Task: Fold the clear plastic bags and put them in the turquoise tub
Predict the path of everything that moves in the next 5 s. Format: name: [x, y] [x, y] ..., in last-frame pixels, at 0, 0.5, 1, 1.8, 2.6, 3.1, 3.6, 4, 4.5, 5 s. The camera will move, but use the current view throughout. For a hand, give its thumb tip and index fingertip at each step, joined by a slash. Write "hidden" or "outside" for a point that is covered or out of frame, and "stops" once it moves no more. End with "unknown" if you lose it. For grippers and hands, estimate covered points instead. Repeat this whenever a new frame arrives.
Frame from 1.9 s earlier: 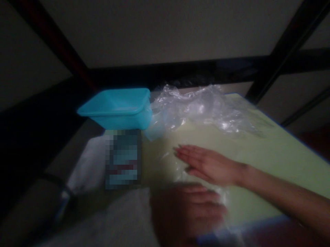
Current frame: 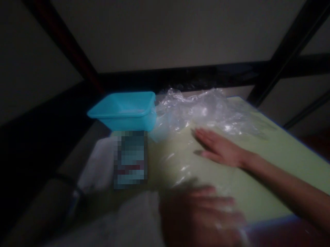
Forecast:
clear plastic bag: [202, 180] [205, 185] [205, 185] [207, 182] [205, 182] [204, 183] [206, 180] [208, 179] [204, 172] [206, 177]
left hand: outside/[237, 234] [187, 159]/[185, 143] [185, 159]/[183, 144] [184, 159]/[183, 143] [183, 168]/[183, 150] [189, 170]/[181, 150] [186, 170]/[181, 150] [200, 187]/[198, 156] outside/[235, 231] outside/[238, 237]
right hand: [201, 156]/[193, 134] [192, 164]/[185, 143] [192, 162]/[186, 141] [208, 147]/[203, 130] [203, 152]/[195, 134] [191, 170]/[184, 148] [215, 155]/[207, 135] [217, 154]/[209, 134] [219, 151]/[210, 133] [200, 180]/[186, 157]

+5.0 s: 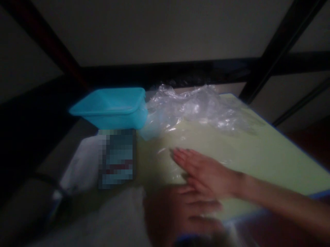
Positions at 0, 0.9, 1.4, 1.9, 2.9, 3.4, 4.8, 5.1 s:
left hand: outside/[224, 230] outside [213, 238]/[213, 227] unknown
right hand: [190, 177]/[177, 154] [209, 143]/[202, 129] [210, 141]/[202, 130] [209, 143]/[202, 134] [208, 175]/[194, 141] [209, 188]/[194, 145] [214, 189]/[194, 150] [211, 183]/[192, 157]

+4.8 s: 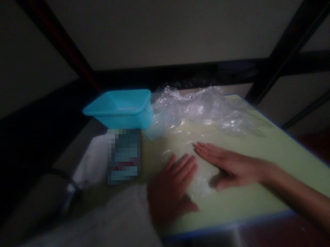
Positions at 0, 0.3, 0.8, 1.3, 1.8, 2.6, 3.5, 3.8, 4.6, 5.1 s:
clear plastic bag: [197, 172] [197, 173] [197, 173] [198, 172] [199, 170] [198, 170] [199, 172] [200, 173] [201, 174] [203, 177]
left hand: [204, 219]/[200, 168] [197, 191]/[193, 164] [182, 165]/[181, 158] [182, 163]/[185, 149] [184, 164]/[186, 149] [188, 170]/[191, 160] [187, 174]/[194, 161] [187, 173]/[192, 162] [180, 165]/[181, 155] [181, 165]/[181, 146]
right hand: [217, 191]/[197, 151] [214, 184]/[195, 158] [215, 192]/[194, 168] [208, 158]/[198, 144] [216, 136]/[208, 135] [193, 134]/[188, 125] [198, 177]/[190, 145] [207, 170]/[199, 141] [244, 178]/[227, 158] [253, 215]/[231, 189]

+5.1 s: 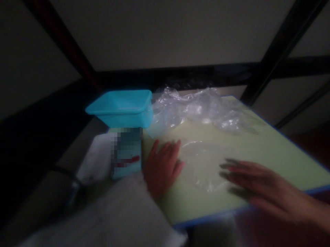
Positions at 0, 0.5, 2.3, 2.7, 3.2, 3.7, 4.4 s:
clear plastic bag: [202, 172] [204, 178] [204, 175] [204, 174] [205, 177] stops
left hand: [181, 161]/[181, 144] [191, 174]/[193, 154] [213, 213]/[215, 215] [218, 227]/[218, 216] [175, 154]/[176, 142] [174, 152]/[171, 139] [177, 150]/[183, 148]
right hand: [248, 204]/[229, 181] [228, 181]/[207, 166] [204, 152]/[191, 146] [195, 150]/[185, 134] [195, 146]/[187, 129] [203, 134]/[197, 124] [207, 123]/[202, 126]

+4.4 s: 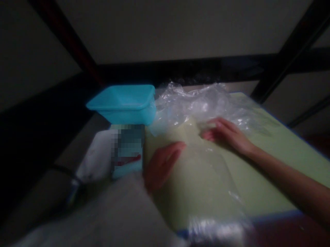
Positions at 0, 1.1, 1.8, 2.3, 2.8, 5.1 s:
clear plastic bag: [207, 180] [206, 180] [205, 175] [199, 160] [201, 161] [204, 177]
left hand: [180, 150]/[187, 147] [180, 145]/[189, 152] [183, 148]/[193, 157] [181, 143]/[194, 161] [194, 168]/[192, 173] unknown
right hand: [214, 122]/[208, 124] [239, 222]/[211, 186] [235, 207]/[219, 213] [215, 149]/[209, 163] [227, 161]/[213, 160] [240, 212]/[216, 192]

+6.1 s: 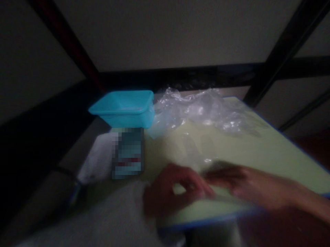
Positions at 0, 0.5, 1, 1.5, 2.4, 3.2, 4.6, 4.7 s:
clear plastic bag: [199, 172] [196, 156] [196, 154] stops
left hand: [205, 195]/[202, 198] [177, 152]/[186, 157] [182, 171]/[182, 154] [181, 171]/[180, 150] [186, 156]/[187, 142] [178, 158]/[180, 144] [190, 175]/[190, 151] [190, 175]/[190, 152]
right hand: [229, 198]/[204, 186] [210, 145]/[199, 152] [216, 159]/[199, 144] [213, 147]/[204, 136] [211, 142]/[210, 141] [209, 145]/[204, 139] [217, 160]/[219, 159] [216, 160]/[219, 160]

